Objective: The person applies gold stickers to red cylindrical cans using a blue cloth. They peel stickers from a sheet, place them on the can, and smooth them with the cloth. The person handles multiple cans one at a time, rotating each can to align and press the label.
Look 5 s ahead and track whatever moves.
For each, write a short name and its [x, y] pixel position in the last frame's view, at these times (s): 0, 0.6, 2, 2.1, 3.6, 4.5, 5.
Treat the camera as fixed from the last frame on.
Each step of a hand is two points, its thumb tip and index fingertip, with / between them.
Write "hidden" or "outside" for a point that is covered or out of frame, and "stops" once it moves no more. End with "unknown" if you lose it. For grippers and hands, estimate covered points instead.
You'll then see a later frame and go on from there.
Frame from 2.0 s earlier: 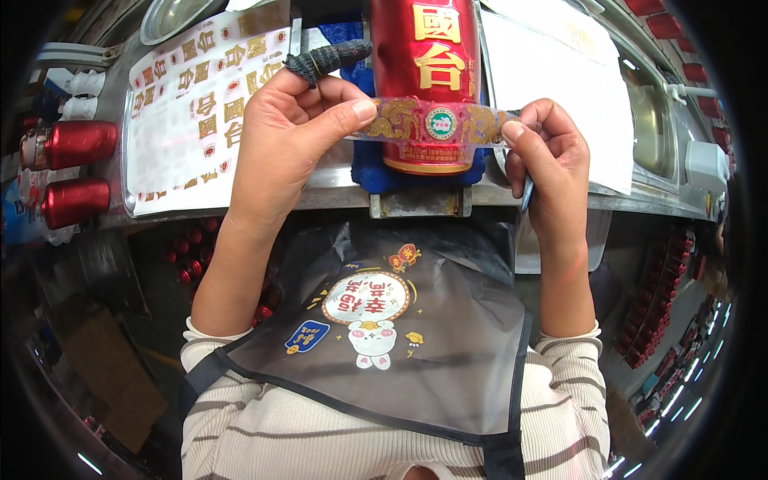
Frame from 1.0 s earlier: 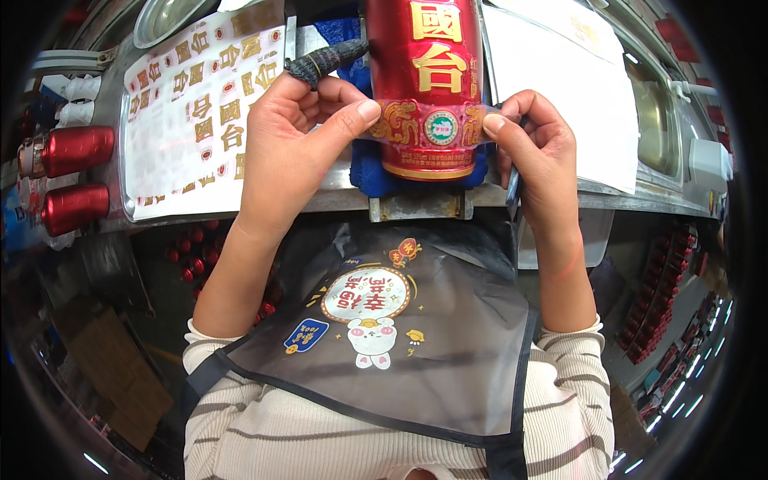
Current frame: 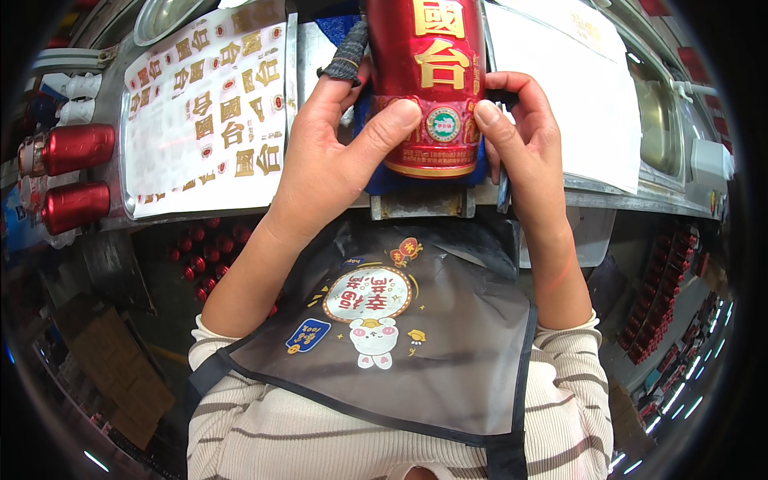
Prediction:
dark blue squeegee card: [503, 190] [503, 191] [498, 217] [498, 217] [539, 173] [523, 131] [499, 133]
left hand: [418, 111]/[392, 61] [446, 122]/[400, 78] [423, 144]/[388, 68] [424, 143]/[388, 67] [423, 141]/[386, 61] [444, 163]/[430, 113] [434, 198]/[404, 177]
right hand: [476, 105]/[484, 81] [473, 116]/[479, 79] [471, 137]/[499, 96] [471, 135]/[499, 95] [558, 115]/[534, 104] [514, 120]/[531, 104] [490, 142]/[498, 111]

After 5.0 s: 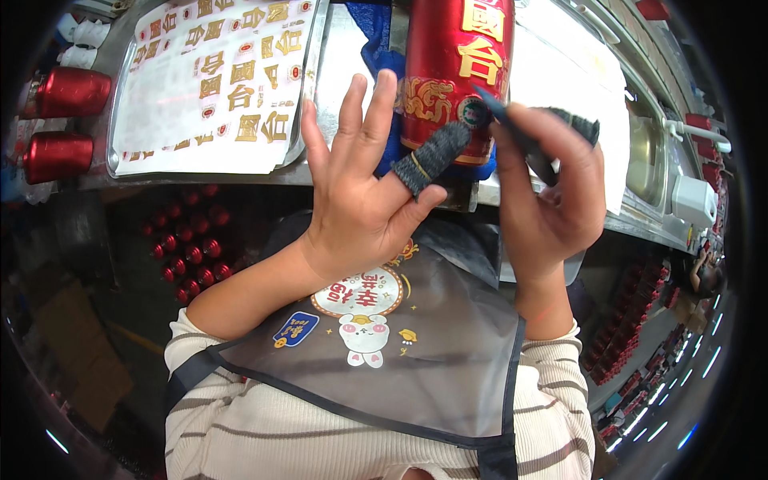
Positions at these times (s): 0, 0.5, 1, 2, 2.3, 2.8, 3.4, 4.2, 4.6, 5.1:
red bottle with gold lettering: [460, 70] [458, 67] [461, 62] [472, 62] [470, 63] [481, 61] [487, 50] [487, 74] [462, 68] [472, 62]
gold dragon sticker strip: [462, 108] [470, 110] [469, 110] [481, 108] [480, 109] [485, 108] [492, 113] [504, 121] [484, 121] [487, 118]
dark blue squeegee card: [516, 134] [475, 153] [531, 171] [530, 156] [537, 159] [549, 152] [469, 103] [486, 215] [555, 116] [550, 147]
left hand: [438, 191]/[407, 168] [402, 185]/[374, 179] [446, 166]/[437, 68] [454, 102]/[424, 54] [459, 108]/[427, 49] [475, 89]/[448, 47] [406, 51]/[421, 76] [476, 166]/[483, 50] [450, 176]/[439, 80] [461, 186]/[445, 35]
right hand: [504, 142]/[521, 113] [463, 217]/[441, 178] [536, 152]/[540, 116] [516, 154]/[548, 134] [512, 156]/[542, 132] [523, 147]/[545, 117] [469, 160]/[450, 129] [502, 175]/[519, 158] [512, 139]/[529, 122] [552, 136]/[547, 131]

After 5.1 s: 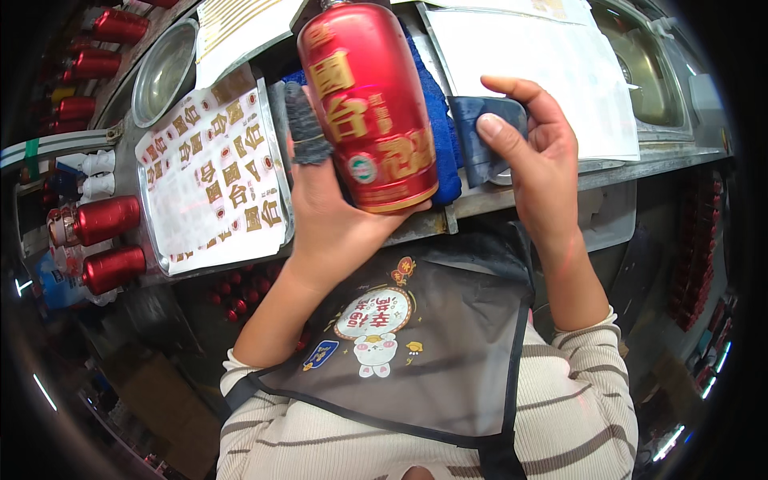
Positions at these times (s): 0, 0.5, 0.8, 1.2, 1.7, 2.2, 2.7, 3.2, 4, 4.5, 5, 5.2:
gold dragon sticker strip: [382, 162] [390, 156] [394, 155] [381, 156] [387, 155] [390, 154] [382, 153] [396, 150] [407, 148] [407, 150] [411, 152] [390, 156]
dark blue squeegee card: [486, 138] [471, 213] [467, 212] [474, 197] [451, 152] [473, 158] [429, 155] [440, 175] [482, 132] [436, 142] [448, 178] [491, 138]
left hand: [427, 206]/[342, 90] [390, 157]/[336, 128] [390, 156]/[337, 129] [395, 191]/[323, 108] [411, 188]/[336, 110] [403, 189]/[343, 122] [406, 191]/[348, 120] [397, 192]/[388, 150] [411, 190]/[366, 109] [402, 185]/[359, 102] [420, 185]/[369, 107] [410, 200]/[341, 118]
right hand: [481, 127]/[478, 123] [425, 138]/[443, 147] [426, 125]/[436, 141] [458, 120]/[452, 134] [434, 137]/[449, 114] [461, 135]/[476, 117] [446, 162]/[437, 148] [442, 193]/[441, 171] [464, 149]/[465, 124] [443, 163]/[433, 128] [434, 165]/[448, 139] [474, 115]/[488, 105]

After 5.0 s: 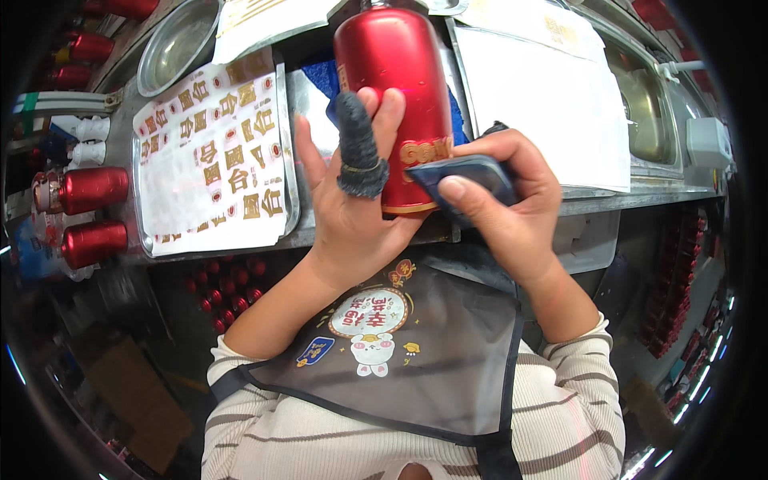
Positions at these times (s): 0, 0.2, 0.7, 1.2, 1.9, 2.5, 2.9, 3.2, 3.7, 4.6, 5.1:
red bottle with gold lettering: [398, 106] [394, 104] [396, 102] [416, 104] [215, 296] [272, 251] hidden hidden hidden hidden hidden
gold dragon sticker strip: [425, 155] [401, 157] [403, 153] [424, 156] [276, 348] hidden hidden hidden hidden hidden hidden
dark blue squeegee card: [462, 184] [504, 150] [485, 163] [551, 135] [529, 160] [496, 193] hidden hidden hidden hidden hidden
plain red bottle: [94, 242] [94, 242] [94, 242] [94, 242] [94, 242] [94, 242] [94, 242] [94, 242] [106, 255] [369, 119] [366, 102]
left hand: [426, 190]/[392, 105] [414, 204]/[357, 113] [427, 204]/[378, 116] outside/[354, 16] [138, 268]/[140, 247] [274, 249]/[269, 248] [285, 243]/[280, 236] [262, 283]/[263, 282] [101, 234]/[87, 261] [367, 83]/[336, 50] [379, 74]/[333, 44]
right hand: [450, 169]/[466, 145] [491, 126]/[504, 118] [475, 140]/[489, 128] [556, 112]/[548, 103] [355, 279]/[280, 201] [420, 114]/[407, 24] [410, 144]/[408, 62] [405, 162]/[406, 103] [394, 123]/[384, 74] [413, 202]/[427, 105] [422, 189]/[423, 95]

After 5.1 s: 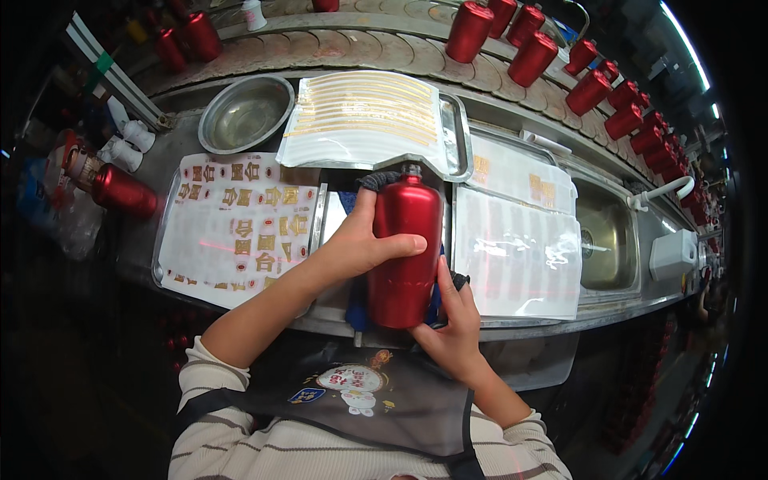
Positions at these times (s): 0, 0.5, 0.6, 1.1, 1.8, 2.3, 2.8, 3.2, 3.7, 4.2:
dark blue squeegee card: hidden [533, 98] [538, 77] [549, 82] [536, 86] [524, 77] [432, 38] [465, 51] [517, 88] [564, 258]
plain red bottle: [469, 32] [469, 32] [469, 32] [531, 48] [494, 25] [510, 6] stops
plain red bottle: [172, 49] [172, 49] [172, 49] [172, 49] [172, 49] outside outside [541, 40] stops
plain red bottle: [202, 37] [202, 37] [202, 37] [202, 37] [202, 37] [202, 37] outside [428, 12] [586, 80] [586, 80]
plain red bottle: hidden hidden hidden hidden hidden [184, 15] [184, 15] [184, 15] [233, 19] [271, 17]
left hand: [427, 245]/[399, 190] [375, 226]/[349, 190] [333, 217]/[315, 183] [249, 187]/[248, 190] outside/[247, 4] outside outside [306, 7]/[285, 12] outside/[226, 5] outside
right hand: [411, 323]/[443, 261] [521, 65]/[556, 51] [526, 44]/[563, 38] [536, 54]/[565, 59] [519, 53]/[538, 53] [516, 41]/[544, 24] [405, 10]/[444, 4] [448, 20]/[481, 22] [505, 49]/[536, 42] [574, 213]/[590, 196]

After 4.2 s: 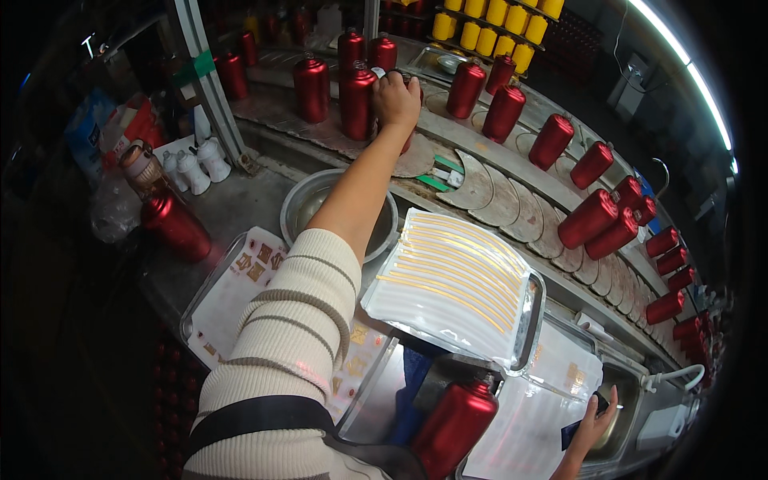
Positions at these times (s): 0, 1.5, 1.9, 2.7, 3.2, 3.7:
dark blue squeegee card: [570, 434] [540, 454] [541, 458] [568, 349] [568, 213] [590, 252]
plain red bottle: [402, 122] [527, 175] [527, 175] [527, 175] [527, 175] hidden
plain red bottle: [311, 90] [435, 133] [466, 142] [466, 142] [556, 201] [568, 221]
plain red bottle: hidden [315, 92] [315, 92] [396, 117] [434, 128] [472, 150]
plain red bottle: hidden [276, 84] [276, 84] [276, 84] [276, 84] [419, 126]
left hand: [415, 81]/[399, 81] [452, 94]/[432, 95] [474, 99]/[447, 98] [396, 71]/[374, 73] [456, 93]/[430, 88] [444, 97]/[424, 98]
right hand: [595, 398]/[615, 384] [560, 422]/[575, 408] [562, 426]/[577, 412] [580, 301]/[598, 276] [554, 176]/[586, 185] [581, 204]/[589, 201]

